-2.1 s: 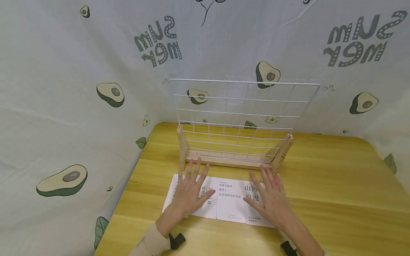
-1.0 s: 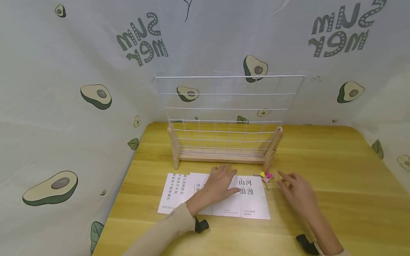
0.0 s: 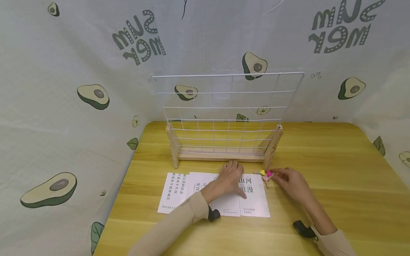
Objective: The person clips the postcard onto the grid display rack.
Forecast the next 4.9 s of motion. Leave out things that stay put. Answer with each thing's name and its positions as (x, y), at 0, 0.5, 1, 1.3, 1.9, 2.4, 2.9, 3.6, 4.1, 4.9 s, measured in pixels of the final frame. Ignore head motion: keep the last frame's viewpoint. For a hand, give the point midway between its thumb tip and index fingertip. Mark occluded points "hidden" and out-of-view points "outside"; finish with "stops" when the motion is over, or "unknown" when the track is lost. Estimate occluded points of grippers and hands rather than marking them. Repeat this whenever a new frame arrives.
white postcard with large 山河浪漫 characters: (254, 195) (253, 195) (253, 193) (246, 183) (210, 148) (190, 120) (188, 102) (195, 99) (197, 98) (198, 96)
wooden clip with light pink heart: hidden (269, 178) (271, 177) (267, 175) (256, 173) (247, 170) (235, 158) (232, 102) (226, 91) (221, 89)
left hand: (252, 188) (253, 182) (250, 174) (242, 167) (203, 133) (178, 103) (175, 82) (182, 77) stops
right hand: (280, 175) (283, 182) (282, 179) (278, 177) (266, 174) (255, 171) (243, 156) (238, 102) (232, 92) (226, 87)

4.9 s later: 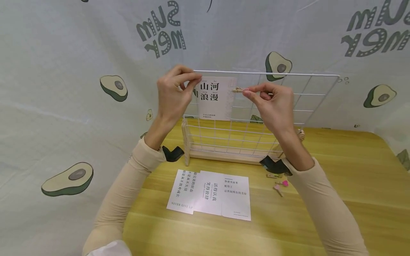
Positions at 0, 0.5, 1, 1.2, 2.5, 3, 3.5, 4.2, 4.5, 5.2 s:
wooden clip with light pink heart: (278, 191) (278, 191) (278, 191) (278, 191) hidden hidden hidden (278, 198) (279, 203) (286, 204)
left hand: (208, 76) (209, 75) (203, 85) (207, 110) (237, 182) (238, 185) (238, 184) (238, 182) (239, 179) (240, 171)
right hand: (253, 91) (252, 91) (257, 91) (271, 101) (286, 187) (285, 188) (284, 188) (281, 191) (282, 197) (292, 200)

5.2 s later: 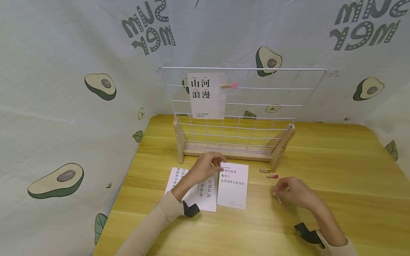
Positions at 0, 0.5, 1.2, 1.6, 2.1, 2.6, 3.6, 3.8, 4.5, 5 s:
white portrait postcard with three small text lines: (233, 185) (235, 174) (248, 141) (254, 124) (260, 108) (266, 100) (266, 97) stops
wooden clip with light pink heart: (278, 198) (277, 198) (270, 192) (268, 190) (263, 180) (263, 171) (298, 105) (300, 97) (294, 89) (295, 89)
left hand: (232, 167) (235, 158) (245, 127) (252, 109) (262, 90) (267, 80) (270, 75) stops
right hand: (284, 194) (282, 195) (277, 192) (276, 189) (273, 181) (274, 174) (314, 108) (317, 99) (310, 91) (311, 90)

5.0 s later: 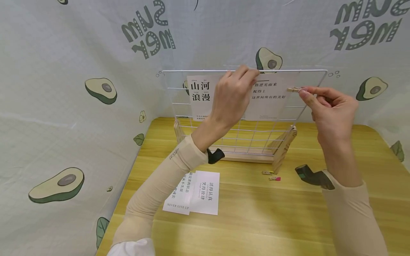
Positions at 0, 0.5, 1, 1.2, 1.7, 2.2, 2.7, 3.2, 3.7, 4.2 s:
left hand: (267, 75) (262, 82) (248, 112) (239, 127) (224, 156) (210, 173) (208, 179) (209, 181) (209, 182) (210, 178)
right hand: (312, 90) (315, 90) (313, 115) (307, 130) (286, 165) (279, 174) stops

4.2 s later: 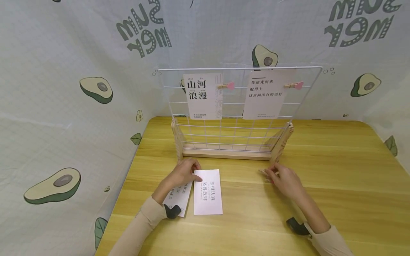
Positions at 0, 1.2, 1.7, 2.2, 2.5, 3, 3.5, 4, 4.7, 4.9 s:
white landscape postcard with two text lines: (208, 192) (215, 182) (215, 164) (210, 145) (207, 138) stops
wooden clip with yellow heart: (264, 174) (260, 175) (258, 175) (257, 175) (255, 174) (249, 161) (240, 143) (232, 132) (226, 127) (225, 127)
left hand: (208, 177) (205, 169) (200, 163) (196, 151) (194, 147) (193, 144) (191, 146) (192, 145) stops
right hand: (275, 173) (270, 176) (268, 176) (267, 177) (266, 175) (259, 163) (251, 146) (242, 134) (234, 128) (233, 126)

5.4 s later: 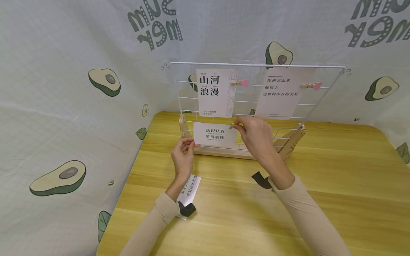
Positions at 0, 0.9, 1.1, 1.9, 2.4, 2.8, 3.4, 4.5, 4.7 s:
white NEVER GIVE UP postcard: (188, 194) (188, 194) (188, 194) (188, 194) (182, 196) (183, 195) (186, 197) (201, 194) (211, 189)
left hand: (201, 141) (204, 140) (204, 141) (200, 169) (196, 179) (193, 184) (191, 187) (198, 174) (203, 171)
right hand: (242, 126) (239, 124) (239, 124) (268, 146) (285, 177) (287, 186) (285, 185) (282, 185) (282, 183)

